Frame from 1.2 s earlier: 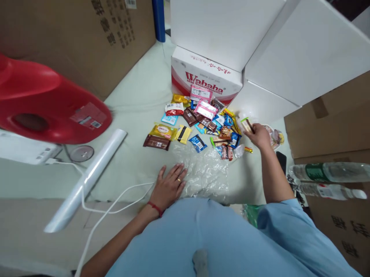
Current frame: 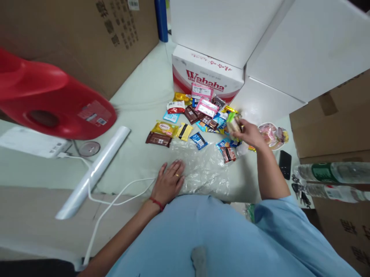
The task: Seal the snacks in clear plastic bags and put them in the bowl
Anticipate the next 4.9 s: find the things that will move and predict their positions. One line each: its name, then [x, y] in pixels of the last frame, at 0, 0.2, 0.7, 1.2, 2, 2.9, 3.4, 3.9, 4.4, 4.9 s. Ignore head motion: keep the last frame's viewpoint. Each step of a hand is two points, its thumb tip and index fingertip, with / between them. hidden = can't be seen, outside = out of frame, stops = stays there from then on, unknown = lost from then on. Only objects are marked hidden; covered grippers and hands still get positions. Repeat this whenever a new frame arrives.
green-edged wafer snack packets: [234, 126] [253, 124] [198, 165] [198, 166] [201, 167] [201, 167] [200, 165] [191, 166] [201, 166] [202, 166]
clear plastic wrap sheet: [205, 169] [205, 169] [205, 169] [205, 169] [201, 170] [199, 163] [201, 163] [194, 165] [203, 166] [204, 166]
left hand: [182, 177]/[187, 165] [182, 175]/[187, 161] [182, 174]/[185, 161] [182, 174]/[186, 161] [176, 177]/[179, 176] [171, 163]/[169, 154] [184, 169]/[194, 162] [183, 172]/[192, 169] [183, 166]/[189, 159] [191, 172]/[199, 168]
right hand: [232, 133]/[234, 123] [246, 131]/[245, 124] [202, 172]/[201, 161] [201, 172]/[199, 162] [220, 180]/[215, 180] [194, 148]/[192, 149] [190, 147]/[192, 145] [195, 168]/[194, 174] [195, 178]/[189, 177] [208, 174]/[199, 173]

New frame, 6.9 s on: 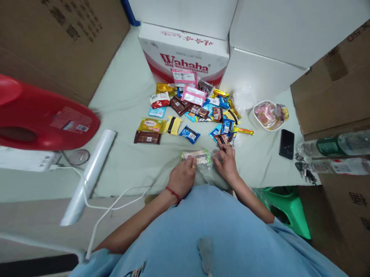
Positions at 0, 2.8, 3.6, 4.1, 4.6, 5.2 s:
green-edged wafer snack packets: [195, 158] hidden [289, 110] [298, 88] [299, 82] [299, 82]
clear plastic wrap sheet: [201, 159] hidden [289, 110] [298, 88] hidden hidden
white bowl of snacks: [269, 115] [269, 115] [280, 115] [291, 95] [293, 87] [293, 87]
left hand: [191, 168]/[196, 160] [181, 171]/[186, 168] [168, 175]/[172, 171] [170, 171]/[172, 169] [169, 172]/[172, 169] [169, 175]/[173, 175]

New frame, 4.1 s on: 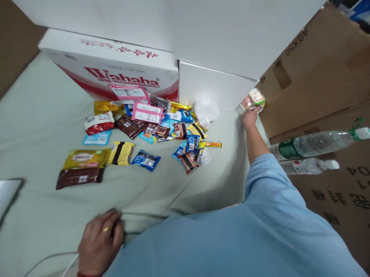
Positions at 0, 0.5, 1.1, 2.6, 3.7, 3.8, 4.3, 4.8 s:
clear plastic wrap sheet: [205, 158] [205, 158] [206, 158] [156, 195] [166, 196] [169, 195] [156, 199] [154, 195]
left hand: [120, 217]/[123, 214] [119, 218]/[123, 214] [117, 225]/[123, 223] [138, 194]/[136, 195] [152, 194]/[150, 188] [146, 197]/[148, 194] [120, 207]/[126, 204] [132, 169]/[138, 158]
right hand: [239, 107]/[243, 103] [234, 115]/[230, 115] [207, 162]/[207, 158] [176, 187]/[178, 185] [174, 185]/[180, 181] [179, 182]/[185, 178] [185, 175]/[191, 174] [178, 182]/[183, 178]

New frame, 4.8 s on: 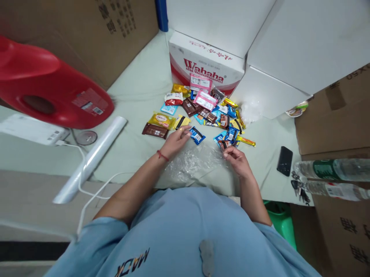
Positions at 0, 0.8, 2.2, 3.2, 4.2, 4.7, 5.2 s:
clear plastic wrap sheet: [197, 162] [200, 167] [193, 156] [192, 163] [187, 161] [193, 162] [199, 162]
left hand: [192, 135]/[193, 130] [202, 155]/[196, 157] [178, 173]/[191, 168] [172, 176]/[177, 164] [166, 172]/[170, 167] [170, 163]/[177, 153] [168, 170]/[180, 157]
right hand: [224, 154]/[224, 155] [202, 148]/[203, 153] [206, 149]/[201, 150] [207, 155]/[202, 155] [198, 155]/[193, 147] [214, 170]/[206, 165] [230, 182]/[221, 182]

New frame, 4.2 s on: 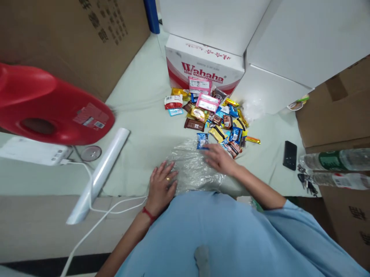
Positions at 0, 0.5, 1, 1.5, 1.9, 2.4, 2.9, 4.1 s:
clear plastic wrap sheet: [195, 165] [200, 166] [207, 165] stops
brown chocolate packet: [194, 125] [194, 125] [194, 125] [194, 125] [194, 125] [193, 123] [204, 131] [198, 162]
brown chocolate packet: hidden hidden hidden hidden [216, 118] [191, 111] [203, 129] [198, 162]
left hand: [175, 179]/[179, 173] [178, 169]/[184, 158] [177, 176]/[187, 162] [183, 174]/[188, 165] [182, 173]/[189, 164] [182, 172]/[188, 165] [180, 173]/[185, 165] [181, 177]/[185, 167]
right hand: [206, 159]/[200, 152] [223, 171]/[214, 168] [240, 183]/[231, 184] [213, 121]/[214, 116] [217, 115]/[216, 120] [197, 128]/[195, 119] [206, 142]/[205, 130] [201, 161]/[199, 154]

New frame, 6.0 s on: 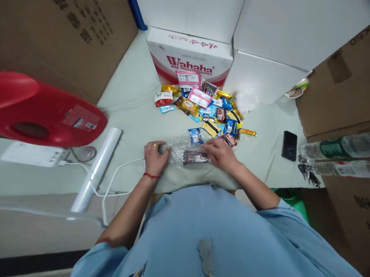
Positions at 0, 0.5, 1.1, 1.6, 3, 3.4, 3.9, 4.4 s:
clear plastic wrap sheet: [186, 152] [192, 149] [185, 153] [185, 158] [201, 159] [188, 156] [189, 153] [206, 158]
brown chocolate packet: [195, 157] [191, 158] [190, 158] [187, 157] [196, 157] [189, 156] [190, 153] [205, 159]
brown chocolate packet: [195, 157] [191, 158] [190, 158] [187, 157] [196, 157] [189, 156] [190, 153] [205, 159]
left hand: [167, 147]/[164, 144] [184, 160]/[190, 153] [184, 158]/[188, 158] [171, 157]/[172, 159] [195, 169]/[203, 159] [194, 177]/[203, 169] [173, 174]/[180, 174] [210, 160]/[208, 154]
right hand: [206, 151]/[200, 147] [193, 156]/[187, 155] [193, 154]/[186, 153] [198, 163]/[187, 163] [212, 158]/[214, 160] [189, 150]/[190, 151] [190, 156]/[190, 153] [211, 160]/[207, 152]

